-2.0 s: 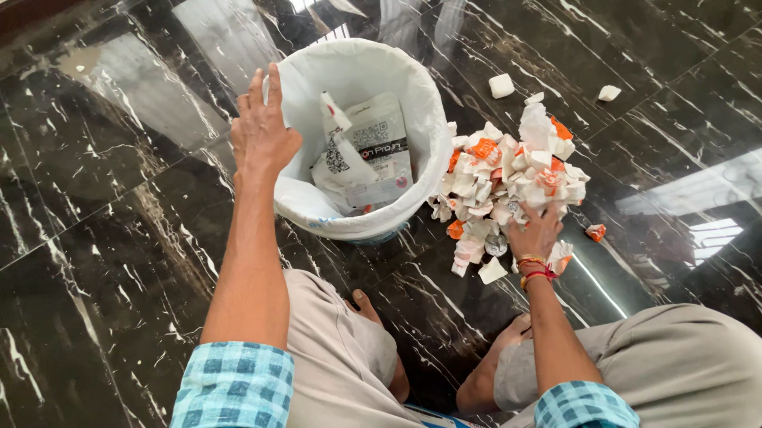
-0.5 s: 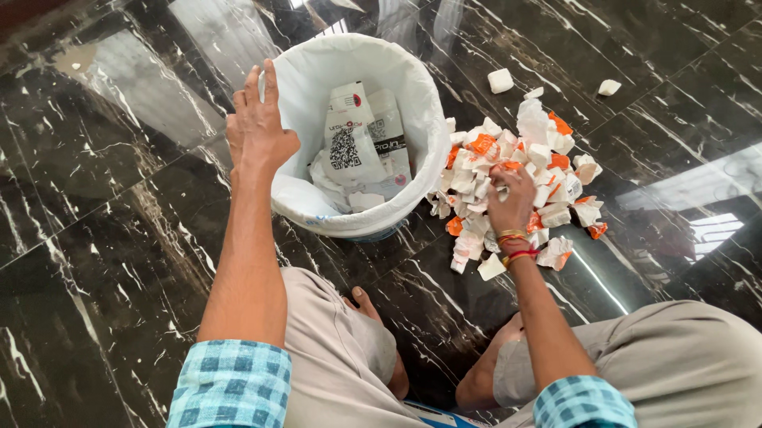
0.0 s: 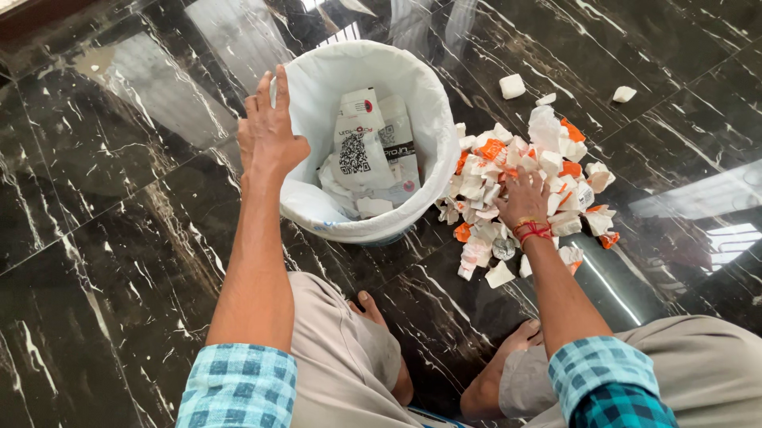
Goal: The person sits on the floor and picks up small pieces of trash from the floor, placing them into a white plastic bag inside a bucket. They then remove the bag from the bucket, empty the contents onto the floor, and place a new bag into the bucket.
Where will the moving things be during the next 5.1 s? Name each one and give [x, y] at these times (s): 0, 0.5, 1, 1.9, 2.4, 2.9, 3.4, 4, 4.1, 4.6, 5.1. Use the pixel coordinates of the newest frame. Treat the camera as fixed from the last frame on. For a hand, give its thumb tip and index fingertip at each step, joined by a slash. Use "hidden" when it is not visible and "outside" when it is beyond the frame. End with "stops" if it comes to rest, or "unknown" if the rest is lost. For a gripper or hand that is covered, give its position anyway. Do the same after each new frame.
small orange and white paper scrap: hidden [515, 140] [408, 156] [395, 205] [395, 205] [395, 205] hidden hidden hidden hidden hidden
long crumpled white paper scrap: hidden hidden hidden [521, 211] [486, 108] [408, 145] [388, 159] [408, 189] stops
square white scrap: hidden hidden hidden hidden hidden hidden hidden hidden hidden [503, 193] [465, 125]
right hand: [493, 200]/[505, 177] [513, 154]/[520, 149] [428, 161]/[442, 144] [510, 212]/[521, 197] [489, 149]/[496, 143] [427, 163]/[436, 156] [421, 166]/[427, 156] [484, 222]/[493, 203] [482, 218]/[489, 198] [499, 203]/[506, 198] [463, 146]/[488, 128]

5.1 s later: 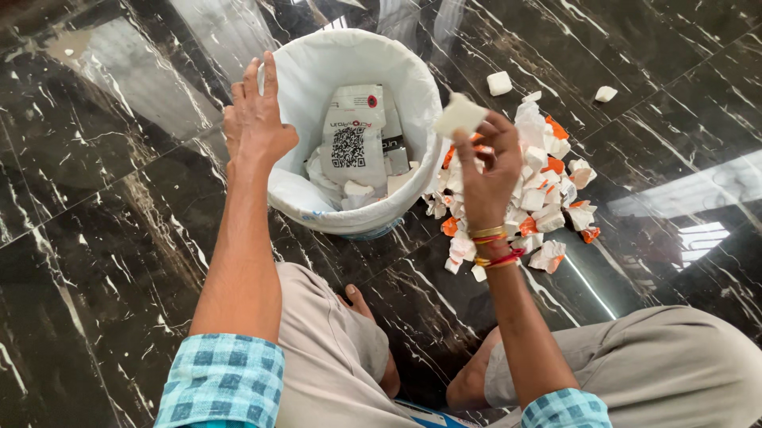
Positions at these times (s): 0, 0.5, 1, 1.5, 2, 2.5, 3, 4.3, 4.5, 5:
square white scrap: [460, 117] [368, 185] stops
folded orange and white scrap: hidden hidden hidden [490, 190] [463, 126] [369, 161] stops
crumpled white paper wad: hidden hidden hidden hidden hidden hidden [458, 234] [481, 117] [405, 134] [394, 160]
right hand: [457, 137]/[482, 120] [426, 140]/[439, 126] [477, 229]/[474, 223] [489, 201]/[491, 193] [471, 132]/[474, 122] [469, 147]/[465, 135] [450, 241]/[449, 225] [486, 136]/[490, 133] [432, 148]/[437, 139] [482, 213]/[486, 198]

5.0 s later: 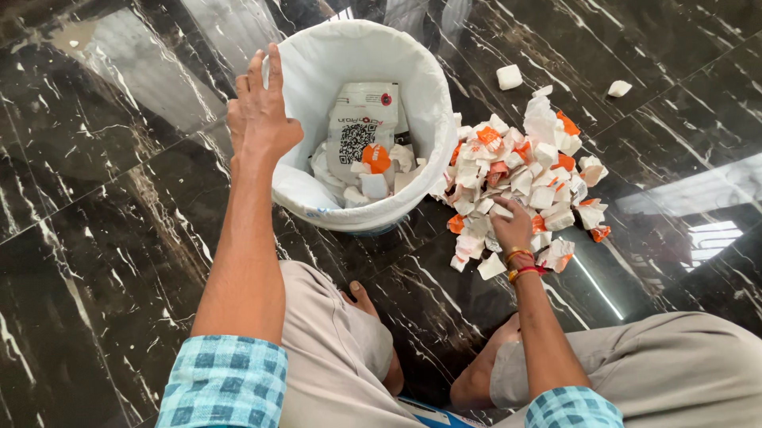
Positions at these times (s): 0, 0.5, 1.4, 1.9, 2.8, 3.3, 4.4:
large orange and white wrapper: hidden hidden hidden [491, 173] [509, 139] [429, 119] [391, 160]
right hand: [489, 212]/[493, 196] [483, 188]/[497, 168] [487, 176]/[486, 165] [481, 177]/[484, 171] [529, 148]/[548, 140] [469, 142]/[452, 130] [475, 211]/[470, 201]

